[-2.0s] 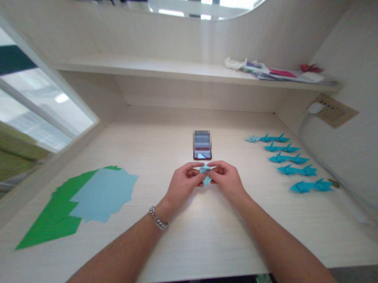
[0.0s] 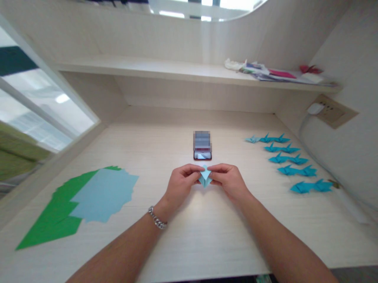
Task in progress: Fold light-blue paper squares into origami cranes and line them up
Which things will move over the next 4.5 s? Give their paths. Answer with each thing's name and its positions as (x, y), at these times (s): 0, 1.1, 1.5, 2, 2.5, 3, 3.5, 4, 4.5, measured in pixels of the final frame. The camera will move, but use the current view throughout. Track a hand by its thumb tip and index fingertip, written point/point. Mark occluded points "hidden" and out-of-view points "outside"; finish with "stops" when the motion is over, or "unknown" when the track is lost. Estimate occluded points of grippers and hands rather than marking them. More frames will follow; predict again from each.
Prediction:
light-blue folded origami paper: (206, 177) (205, 171) (207, 172) (211, 178) (209, 175) (204, 173) (209, 170) stops
left hand: (203, 174)/(204, 172) (211, 180)/(208, 169) (211, 181)/(207, 169) (211, 187)/(209, 171) (210, 184)/(207, 170) (210, 178)/(203, 169) (210, 185)/(205, 169) (209, 178)/(206, 170) (207, 174)/(205, 168)
right hand: (208, 175)/(208, 169) (209, 172)/(211, 170) (208, 173)/(215, 170) (207, 175)/(217, 168) (213, 165)/(214, 164) (208, 175)/(209, 166) (212, 169)/(216, 161) (209, 170)/(213, 163) (209, 171)/(211, 163)

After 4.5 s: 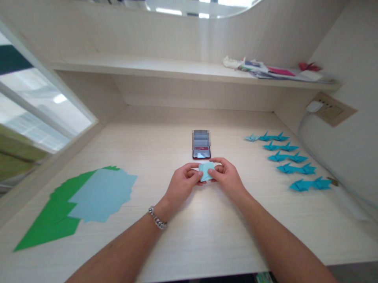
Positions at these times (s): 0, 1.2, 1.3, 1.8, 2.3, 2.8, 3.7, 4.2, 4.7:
light-blue folded origami paper: (206, 171) (202, 170) (202, 171) (201, 168) (202, 169) (197, 168) (200, 174) stops
left hand: (205, 173)/(204, 167) (202, 172)/(201, 171) (203, 173)/(201, 170) (203, 173)/(201, 166) (204, 174)/(202, 167) (203, 172)/(197, 157) (205, 173)/(205, 170) (205, 174)/(203, 170) (205, 174)/(201, 168)
right hand: (208, 170)/(210, 162) (207, 172)/(205, 167) (207, 172)/(204, 169) (206, 172)/(204, 169) (208, 170)/(205, 170) (207, 173)/(201, 174) (206, 170)/(206, 172) (206, 169)/(207, 170) (206, 174)/(203, 170)

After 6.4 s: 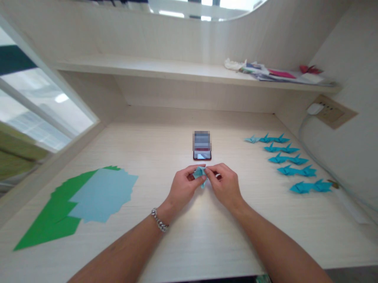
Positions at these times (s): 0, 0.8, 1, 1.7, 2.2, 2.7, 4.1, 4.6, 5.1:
light-blue folded origami paper: (201, 174) (202, 175) (201, 174) (201, 178) (203, 180) (204, 181) (202, 178) (200, 175) (199, 175)
left hand: (208, 177)/(207, 167) (208, 178)/(208, 168) (210, 181)/(209, 169) (206, 173)/(206, 171) (210, 179)/(209, 183) (210, 181)/(208, 189) (205, 175)/(206, 171) (201, 174)/(202, 167) (202, 172)/(202, 167)
right hand: (209, 171)/(205, 171) (208, 172)/(205, 172) (209, 172)/(206, 172) (206, 175)/(204, 173) (206, 175)/(203, 175) (206, 175)/(205, 174) (205, 176)/(207, 175) (202, 178)/(205, 172) (201, 179)/(205, 173)

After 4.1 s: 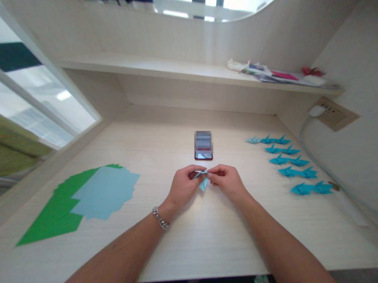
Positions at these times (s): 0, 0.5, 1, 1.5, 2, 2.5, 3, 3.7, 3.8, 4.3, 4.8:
light-blue folded origami paper: (203, 178) (201, 174) (200, 175) (200, 175) (200, 174) (200, 174) (200, 173) (201, 174) (202, 176) (204, 176) (209, 171)
left hand: (206, 175)/(207, 170) (202, 174)/(204, 167) (203, 172)/(203, 167) (203, 170)/(202, 167) (202, 168)/(202, 165) (202, 168)/(201, 165) (201, 168)/(200, 164) (204, 170)/(203, 167) (204, 171)/(204, 168) (207, 176)/(206, 167) (200, 166)/(205, 163)
right hand: (206, 176)/(208, 174) (203, 178)/(206, 171) (202, 178)/(206, 173) (202, 179)/(206, 173) (202, 175)/(203, 176) (202, 176)/(204, 175) (200, 178)/(205, 175) (205, 171)/(207, 168) (206, 172)/(206, 171) (208, 173)/(207, 170) (211, 170)/(209, 167)

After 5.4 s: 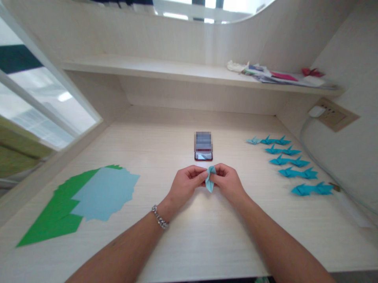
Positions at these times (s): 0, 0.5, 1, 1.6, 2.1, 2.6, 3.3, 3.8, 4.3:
left hand: (209, 174)/(209, 173) (206, 172)/(207, 171) (206, 171)/(206, 172) (208, 172)/(207, 176) (211, 178)/(210, 184) (211, 178)/(208, 185) (213, 180)/(210, 185) (208, 172)/(207, 174) (210, 175)/(209, 167)

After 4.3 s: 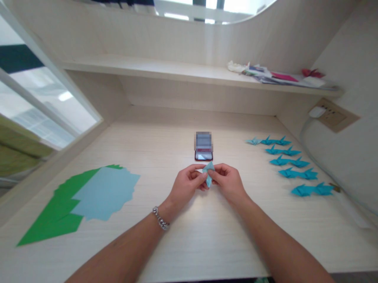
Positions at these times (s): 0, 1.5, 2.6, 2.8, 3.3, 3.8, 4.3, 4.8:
left hand: (210, 175)/(208, 168) (211, 178)/(207, 166) (207, 175)/(207, 167) (205, 174)/(205, 172) (204, 173)/(205, 171) (211, 177)/(208, 178) (209, 179)/(209, 186) (207, 176)/(207, 182)

